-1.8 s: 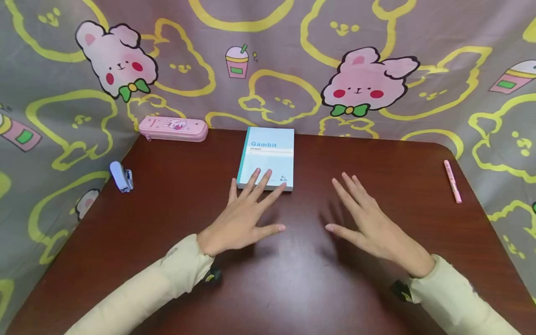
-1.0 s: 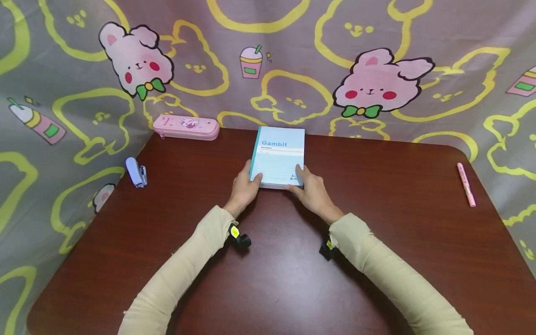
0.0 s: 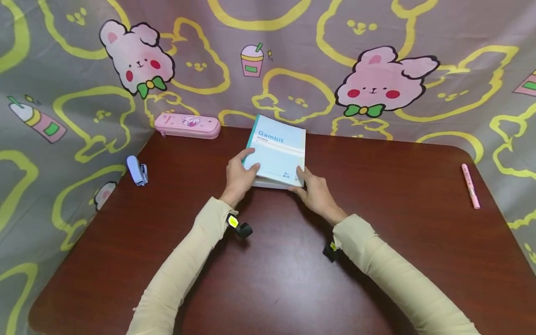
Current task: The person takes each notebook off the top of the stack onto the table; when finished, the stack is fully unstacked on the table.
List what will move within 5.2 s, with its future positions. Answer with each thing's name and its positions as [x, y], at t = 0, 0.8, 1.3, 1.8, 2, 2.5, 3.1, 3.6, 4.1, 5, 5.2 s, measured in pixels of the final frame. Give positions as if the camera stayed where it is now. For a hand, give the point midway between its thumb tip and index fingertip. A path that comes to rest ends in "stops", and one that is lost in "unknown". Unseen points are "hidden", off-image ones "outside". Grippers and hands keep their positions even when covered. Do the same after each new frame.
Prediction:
blue Gambit notebook: [276, 150] [228, 151] [230, 155] stops
beige Gambit notebook: hidden [281, 156] [281, 156] [281, 156] [281, 156] [281, 156] [281, 156] [281, 156] [287, 157] [356, 143] [348, 151]
left hand: [256, 156] [208, 159] [212, 164] [217, 165] [219, 167] [229, 165] [267, 172] stops
right hand: [293, 176] [293, 176] [292, 176] [296, 177] [298, 177] [297, 177] [295, 176] [304, 170] [307, 164] [378, 154] [371, 159]

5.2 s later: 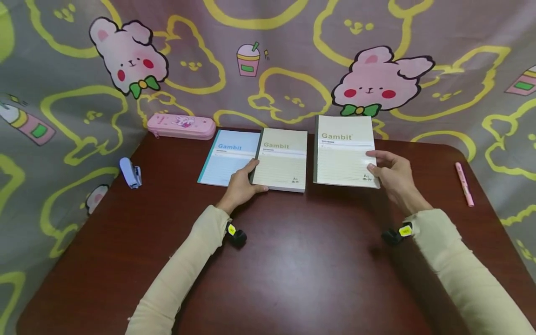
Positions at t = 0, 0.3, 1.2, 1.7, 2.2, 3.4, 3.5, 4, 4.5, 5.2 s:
beige Gambit notebook: [346, 151] [336, 161] [332, 164] stops
beige Gambit notebook: [281, 158] [281, 158] [281, 158] [281, 158] [282, 158] [400, 147] [401, 151] [393, 166] stops
right hand: [368, 159] [358, 167] [348, 169] [295, 170] [301, 166] [423, 157] [425, 160] [416, 175] unknown

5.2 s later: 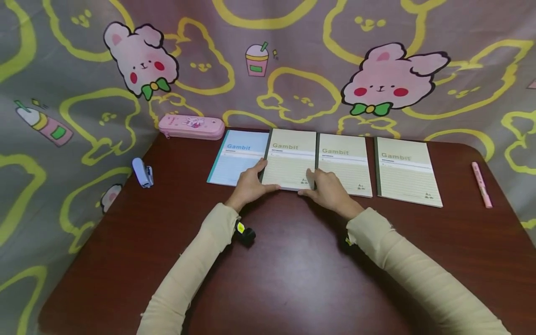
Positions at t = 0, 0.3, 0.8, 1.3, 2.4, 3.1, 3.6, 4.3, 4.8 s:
beige Gambit notebook: [289, 158] [290, 157] [287, 154] [231, 182] [219, 227] [224, 236] stops
left hand: [273, 171] [274, 163] [265, 157] [208, 190] [191, 238] [228, 190] [268, 177] stops
right hand: [305, 189] [308, 191] [306, 189] [305, 189] [306, 188] [305, 188] [304, 189] [304, 174] [310, 161]

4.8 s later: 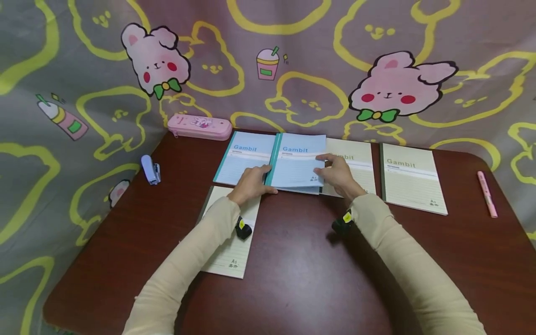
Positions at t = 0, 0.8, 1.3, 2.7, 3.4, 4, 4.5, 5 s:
blue Gambit notebook: [297, 161] [306, 229] [286, 239] stops
blue Gambit notebook: hidden [294, 161] [294, 161] [294, 161] [294, 159] [299, 155] [348, 186] [378, 237]
right hand: [316, 164] [332, 237] [308, 249] [306, 174] [311, 164] [319, 161] [370, 196] [402, 251]

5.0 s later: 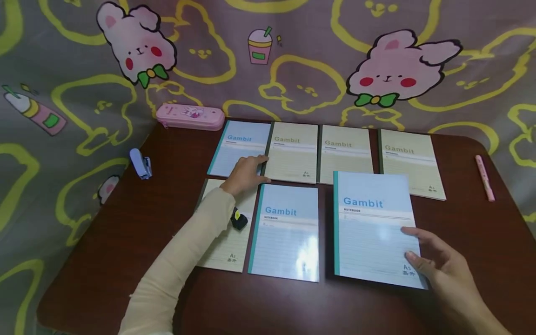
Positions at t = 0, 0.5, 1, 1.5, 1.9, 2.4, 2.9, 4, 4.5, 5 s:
blue Gambit notebook: [377, 227] [360, 241] stops
beige Gambit notebook: [291, 152] [291, 152] [291, 152] [291, 152] [291, 152] [296, 152] [296, 150] [417, 196] [470, 239] [442, 246]
right hand: [401, 241] [381, 253] [370, 227] [316, 170] [305, 164] [313, 164] [317, 150] [443, 209] [504, 253] [473, 259]

